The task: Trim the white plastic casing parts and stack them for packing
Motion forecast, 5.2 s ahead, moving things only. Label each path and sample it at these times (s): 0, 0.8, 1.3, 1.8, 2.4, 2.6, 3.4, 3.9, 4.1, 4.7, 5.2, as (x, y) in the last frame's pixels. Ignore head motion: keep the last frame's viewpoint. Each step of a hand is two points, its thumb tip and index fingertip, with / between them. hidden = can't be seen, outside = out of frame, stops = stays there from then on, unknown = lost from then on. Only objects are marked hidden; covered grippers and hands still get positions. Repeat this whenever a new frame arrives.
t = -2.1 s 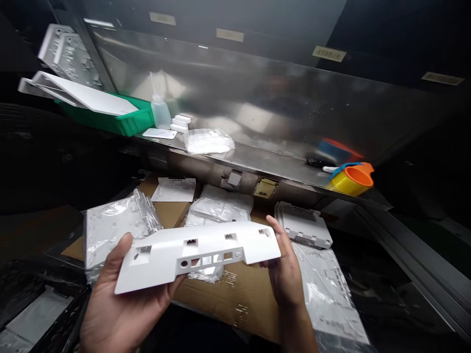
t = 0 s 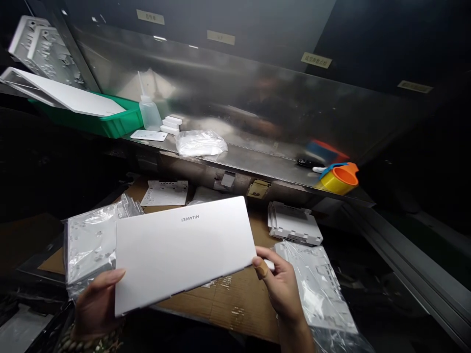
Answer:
white plastic casing: (184, 253) (189, 252) (197, 250) (186, 251) (177, 253) (177, 255) (182, 253) (179, 255) (176, 259) (180, 254) (183, 247)
small white wiping pad: (269, 265) (269, 248) (257, 231) (231, 243) (215, 251) (209, 259) (194, 261) (199, 258) (245, 223) (248, 237) (214, 238)
right hand: (252, 258)/(245, 250) (261, 248)/(258, 241) (258, 230)/(253, 221) (233, 249)/(230, 242) (212, 255)/(205, 254) (211, 256)/(203, 257) (210, 257)/(201, 256) (211, 254)/(203, 252) (248, 231)/(245, 230) (247, 243)/(249, 240) (215, 238)/(211, 237)

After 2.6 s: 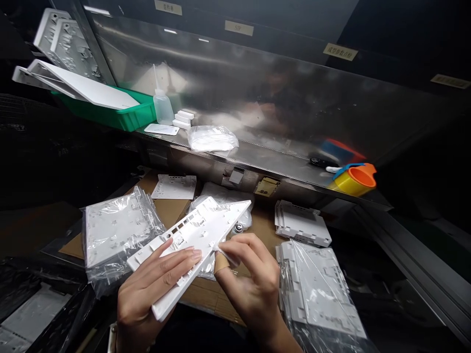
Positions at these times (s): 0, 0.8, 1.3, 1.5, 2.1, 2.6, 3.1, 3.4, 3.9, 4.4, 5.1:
white plastic casing: (191, 247) (196, 245) (192, 248) (191, 251) (194, 247) (197, 240) (196, 230) (193, 231) (193, 230) (160, 241) (168, 261)
small white wiping pad: (224, 253) (208, 255) (213, 252) (259, 220) (265, 232) (232, 231) (210, 265) (173, 288) (217, 262) (248, 244) (253, 219)
left hand: (178, 274)/(197, 261) (180, 274)/(194, 261) (175, 275)/(191, 263) (179, 271)/(185, 262) (180, 265)/(177, 253) (176, 263)/(161, 232) (172, 228)/(189, 218) (173, 221)/(189, 213) (170, 221)/(167, 205) (105, 235)/(127, 219) (121, 260)/(124, 256)
right hand: (226, 250)/(219, 250) (224, 251)/(217, 249) (226, 249)/(218, 246) (262, 228)/(259, 227) (261, 240)/(263, 237) (229, 233)/(225, 232) (204, 275)/(199, 265) (172, 293)/(160, 286) (174, 290)/(162, 281) (258, 246)/(254, 239) (261, 225)/(257, 217)

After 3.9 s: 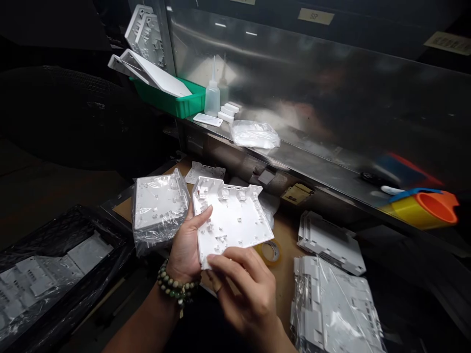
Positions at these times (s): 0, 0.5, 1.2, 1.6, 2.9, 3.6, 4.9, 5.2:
white plastic casing: (230, 220) (196, 222) (198, 241) (209, 252) (208, 259) (246, 238) hidden hidden
small white wiping pad: (248, 256) (279, 247) (289, 223) (282, 220) (279, 247) (272, 249) stops
left hand: (214, 206)/(209, 191) (159, 206)/(172, 195) (165, 230)/(163, 226) (179, 232)/(176, 223) (171, 230)/(176, 214) (245, 254)/(257, 233) unknown
right hand: (215, 271)/(209, 260) (297, 254)/(295, 245) (306, 232)/(303, 223) (298, 228)/(294, 222) (284, 243)/(283, 246) (279, 255)/(281, 250) unknown

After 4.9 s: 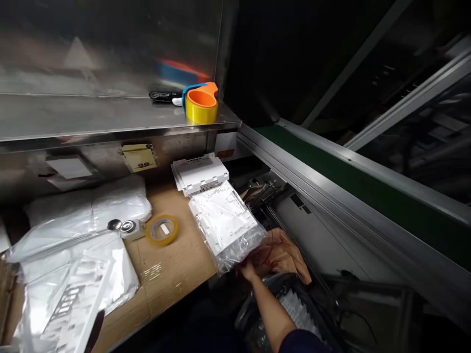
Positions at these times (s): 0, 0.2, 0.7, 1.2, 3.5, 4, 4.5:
red air blow gun: hidden hidden (261, 269) outside (250, 259) hidden hidden

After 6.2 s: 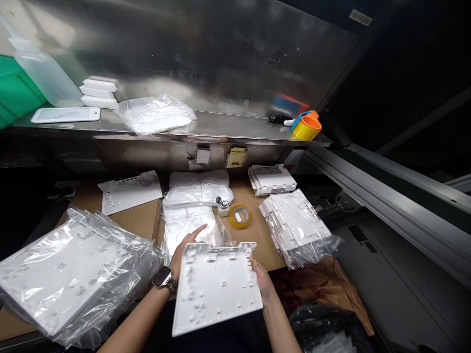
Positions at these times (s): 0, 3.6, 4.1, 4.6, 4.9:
white plastic casing: (217, 284) (82, 271) stops
white plastic casing: (131, 191) (220, 248) (191, 242) (176, 253) (186, 249)
right hand: (252, 255)/(238, 259) (275, 203)/(261, 209) (308, 214)/(279, 193) (323, 236)/(296, 203) (315, 229)/(290, 200)

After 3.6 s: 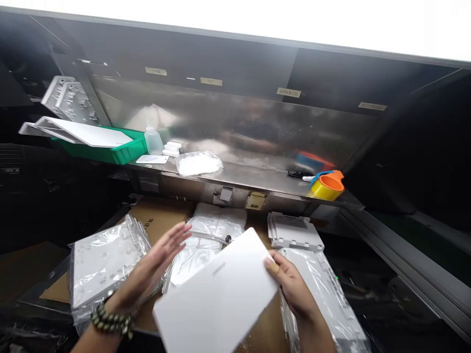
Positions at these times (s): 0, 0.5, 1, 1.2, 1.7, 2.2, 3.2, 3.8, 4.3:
white plastic casing: (217, 294) (195, 275) (180, 281) (189, 280) (207, 276) (220, 272) (205, 271) (197, 279) (204, 283)
left hand: (170, 252)/(192, 231) (169, 256)/(179, 251) (157, 251)/(174, 252) (156, 251)/(176, 251) (161, 246)/(184, 245) (161, 246)/(186, 245) (115, 268)/(177, 248) (178, 277)/(176, 262) (193, 287)/(191, 284)
right hand: (262, 258)/(253, 260) (285, 279)/(269, 248) (284, 309)/(274, 263) (282, 299)/(272, 259) (277, 278)/(270, 252) (273, 277)/(270, 255) (275, 293)/(271, 272) (267, 289)/(260, 271) (266, 280)/(261, 268)

